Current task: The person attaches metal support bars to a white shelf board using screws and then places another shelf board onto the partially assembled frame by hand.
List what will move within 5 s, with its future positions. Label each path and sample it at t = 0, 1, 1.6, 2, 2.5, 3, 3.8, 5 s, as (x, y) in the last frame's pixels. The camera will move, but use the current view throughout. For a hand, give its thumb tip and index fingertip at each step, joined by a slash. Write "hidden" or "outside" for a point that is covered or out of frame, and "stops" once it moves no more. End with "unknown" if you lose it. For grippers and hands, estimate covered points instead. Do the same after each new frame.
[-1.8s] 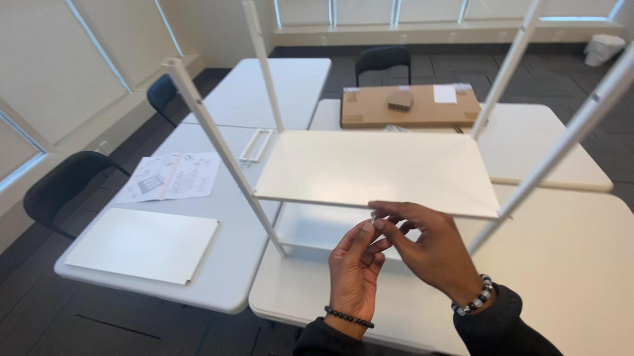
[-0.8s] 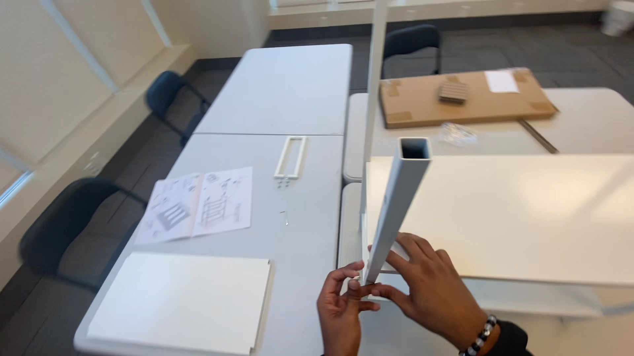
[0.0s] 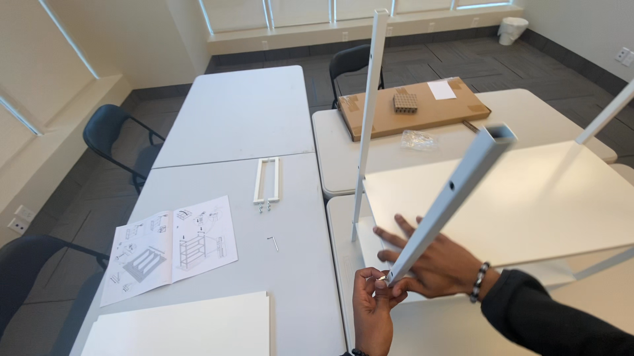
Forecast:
left hand: (380, 277)/(385, 279) (378, 273)/(381, 275) (381, 281)/(384, 268) (387, 277)/(384, 272) (393, 277)/(385, 274) (390, 280)/(386, 268) (391, 280)/(387, 281) (381, 275)/(382, 269)
right hand: (394, 288)/(383, 256) (423, 265)/(426, 275) (422, 267)/(423, 274) (425, 270)/(425, 277) (423, 270)/(427, 277) (424, 270)/(425, 276) (423, 273)/(427, 280) (422, 272)/(430, 279)

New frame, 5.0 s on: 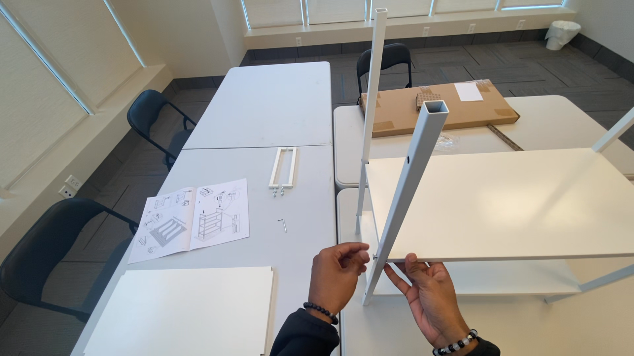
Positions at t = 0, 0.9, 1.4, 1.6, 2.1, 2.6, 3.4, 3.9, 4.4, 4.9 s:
left hand: (369, 253)/(372, 248) (376, 259)/(378, 242) (377, 257)/(376, 242) (373, 254)/(374, 241) (377, 258)/(376, 245) (376, 257)/(373, 243) (370, 252)/(368, 241) (379, 256)/(378, 244) (377, 260)/(381, 235) (384, 259)/(383, 243)

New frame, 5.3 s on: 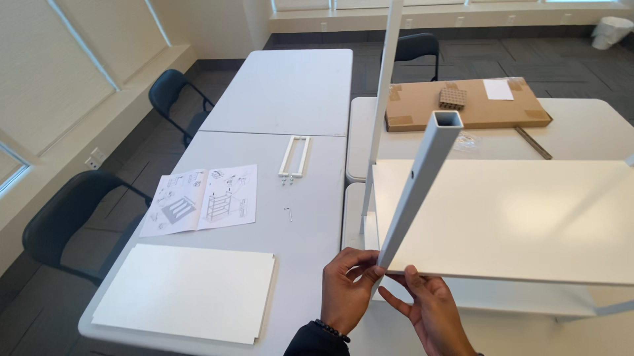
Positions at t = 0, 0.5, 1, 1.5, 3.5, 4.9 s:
small silver screw: hidden (368, 288) (289, 261) (264, 235) (357, 184) (375, 166)
left hand: (381, 266)/(382, 255) (367, 268)/(370, 270) (286, 258)/(290, 260) (266, 234)/(268, 237) (351, 183)/(354, 182) (375, 168)/(372, 164)
right hand: (410, 266)/(393, 273) (368, 290)/(370, 306) (296, 255)/(294, 268) (313, 248)/(314, 228) (489, 244)/(489, 249) (389, 163)/(382, 167)

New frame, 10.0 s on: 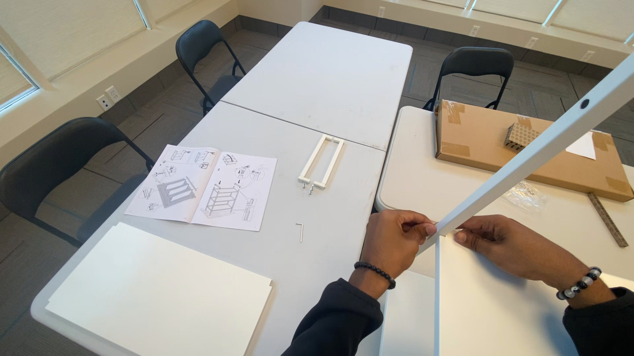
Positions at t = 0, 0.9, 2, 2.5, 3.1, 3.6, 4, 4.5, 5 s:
left hand: (436, 226)/(435, 230) (435, 222)/(435, 226) (423, 232)/(430, 224) (426, 230)/(432, 227) (426, 227)/(433, 222) (434, 219)/(432, 223) (420, 235)/(435, 216) (428, 227)/(425, 210) (429, 227)/(425, 223)
right hand: (457, 236)/(440, 238) (456, 236)/(444, 244) (456, 236)/(443, 242) (456, 231)/(459, 256) (455, 232)/(456, 256) (454, 227)/(452, 248) (457, 228)/(451, 235) (457, 226)/(455, 241) (461, 226)/(456, 240)

